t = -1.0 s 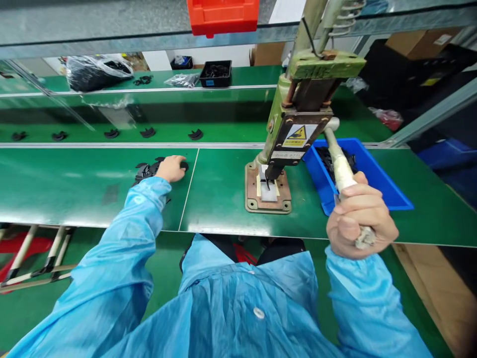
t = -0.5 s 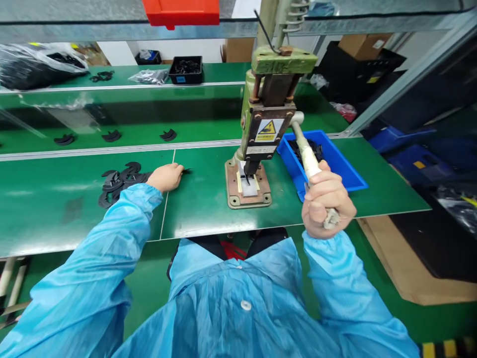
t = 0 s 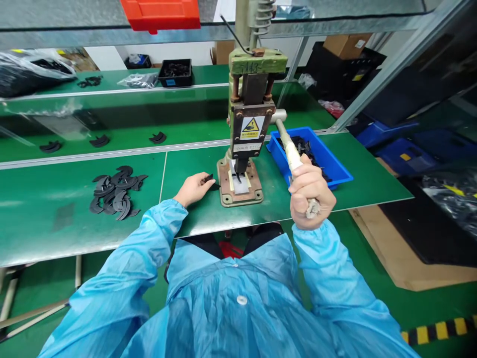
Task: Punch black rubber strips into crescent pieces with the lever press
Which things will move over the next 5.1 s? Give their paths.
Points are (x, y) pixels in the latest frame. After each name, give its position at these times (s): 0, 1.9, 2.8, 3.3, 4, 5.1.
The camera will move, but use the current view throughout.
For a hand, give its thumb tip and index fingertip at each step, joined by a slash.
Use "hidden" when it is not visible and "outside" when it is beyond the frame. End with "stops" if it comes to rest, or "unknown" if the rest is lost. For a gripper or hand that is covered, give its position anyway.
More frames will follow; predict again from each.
tape-wrapped press lever: (294, 157) hidden (348, 92) stops
black crescent piece: (238, 177) (238, 177) (233, 204) (233, 212) (235, 214) hidden
black crescent piece: (209, 180) (232, 175) (182, 216) (205, 218) (218, 222) hidden
left hand: (215, 181)/(211, 184) (235, 175)/(226, 176) (232, 199)/(221, 201) (232, 202)/(224, 211) (236, 206)/(235, 210) (203, 169)/(200, 170)

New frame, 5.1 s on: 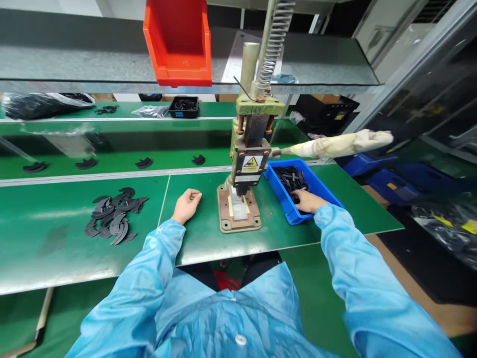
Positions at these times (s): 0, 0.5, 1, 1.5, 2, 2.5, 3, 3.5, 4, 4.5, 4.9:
tape-wrapped press lever: (333, 146) (333, 146) (333, 146) (333, 146) (333, 146) (333, 146) (333, 146) (333, 146) (332, 146) (331, 161) (297, 188)
thin black strip: hidden hidden hidden hidden (306, 196) (255, 233) (242, 247) (247, 251) (232, 200) (236, 200) (238, 201)
left hand: (203, 194)/(199, 193) (201, 201)/(199, 201) (201, 202)/(198, 202) (202, 202)/(199, 202) (201, 201)/(198, 201) (248, 246)/(247, 235) (240, 252)/(239, 248) (245, 256)/(236, 256) (230, 201)/(228, 200) (233, 203)/(235, 204) (233, 204)/(236, 204)
right hand: (291, 205)/(291, 195) (300, 196)/(299, 198) (290, 205)/(294, 203) (291, 201)/(295, 199) (306, 203)/(304, 195) (266, 235)/(264, 231) (251, 249)/(250, 241) (246, 252)/(239, 250) (343, 166)/(348, 139) (358, 155)/(318, 146) (298, 216)/(295, 217)

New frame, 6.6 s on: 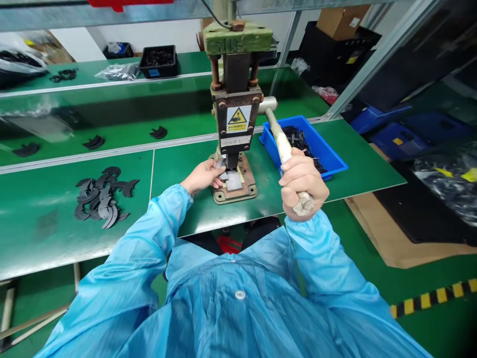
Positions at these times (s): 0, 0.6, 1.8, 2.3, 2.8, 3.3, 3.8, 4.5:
black crescent piece: (221, 166) (226, 175) (229, 173) stops
black crescent piece: hidden hidden (146, 178) (201, 180) (223, 178) (203, 172) (217, 173) (220, 170)
left hand: (227, 168)/(219, 171) (233, 169)/(227, 170) (143, 181)/(145, 178) (206, 181)/(204, 182) (224, 183)/(223, 181) (209, 177)/(204, 173) (222, 172)/(217, 173) (224, 170)/(217, 173)

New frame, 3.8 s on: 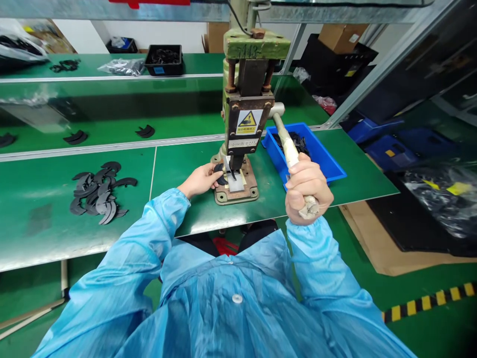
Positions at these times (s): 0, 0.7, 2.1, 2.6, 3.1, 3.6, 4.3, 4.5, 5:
tape-wrapped press lever: (291, 152) (291, 152) (366, 77) stops
thin black strip: (234, 172) (234, 172) (241, 193) (247, 201) (241, 201) (239, 202) hidden hidden hidden
black crescent piece: (233, 175) (233, 175) (232, 193) (244, 203) (231, 203) (233, 195) (214, 195) (194, 168) hidden
black crescent piece: (220, 174) (223, 171) (214, 198) (224, 205) (218, 204) (225, 198) (207, 191) (187, 165) hidden
left hand: (226, 173)/(220, 173) (228, 171)/(220, 174) (222, 190)/(211, 200) (235, 202)/(224, 209) (232, 201)/(218, 208) (230, 204)/(218, 215) (214, 184)/(209, 192) (192, 159)/(188, 164) (193, 152)/(191, 153)
right hand: (290, 191)/(291, 195) (290, 192)/(292, 195) (225, 204)/(228, 195) (227, 211)/(233, 206) (235, 210)/(231, 204) (234, 213)/(232, 210) (240, 209)/(238, 198) (257, 207)/(253, 203) (300, 169)/(298, 165)

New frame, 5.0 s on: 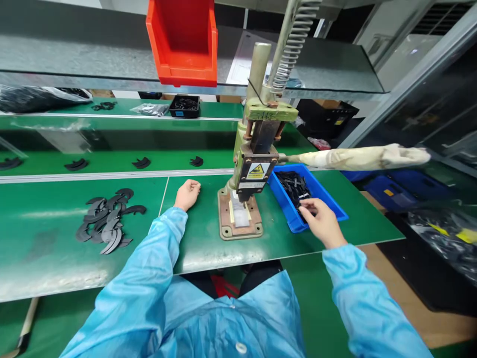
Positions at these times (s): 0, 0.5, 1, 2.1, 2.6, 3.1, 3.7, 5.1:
tape-wrapped press lever: (354, 158) (354, 158) (354, 158) (354, 158) (354, 158) (340, 177) (294, 198) (292, 200)
thin black strip: hidden hidden (314, 198) (253, 264) (233, 225) (237, 207) stops
black crescent piece: hidden hidden hidden hidden hidden (136, 212) (136, 212) (177, 213)
left hand: (201, 185)/(198, 185) (203, 205)/(200, 206) (202, 205)/(198, 206) (249, 274)/(249, 268) (228, 230)/(230, 228) (231, 211)/(236, 209) (231, 210)/(238, 208) (185, 210)/(179, 212)
right hand: (301, 209)/(299, 205) (287, 208)/(290, 205) (316, 198)/(310, 199) (261, 260)/(253, 254) (270, 237)/(268, 226) (398, 177)/(369, 159) (292, 240)/(298, 240) (292, 240)/(297, 242)

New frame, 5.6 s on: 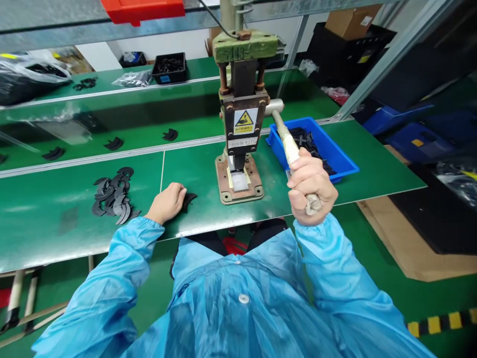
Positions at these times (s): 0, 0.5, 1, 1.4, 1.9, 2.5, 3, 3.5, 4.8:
black crescent piece: (189, 200) (188, 197) (220, 173) (232, 174) (237, 175) stops
black crescent piece: hidden hidden hidden hidden hidden (124, 211) (145, 202) (177, 188) (227, 171)
left hand: (185, 190)/(184, 192) (193, 201)/(189, 197) (227, 171)/(218, 173) (237, 168)/(228, 170) (242, 172)/(235, 170) (131, 209)/(120, 210) (149, 208)/(140, 209) (185, 189)/(172, 191) (230, 170)/(225, 170)

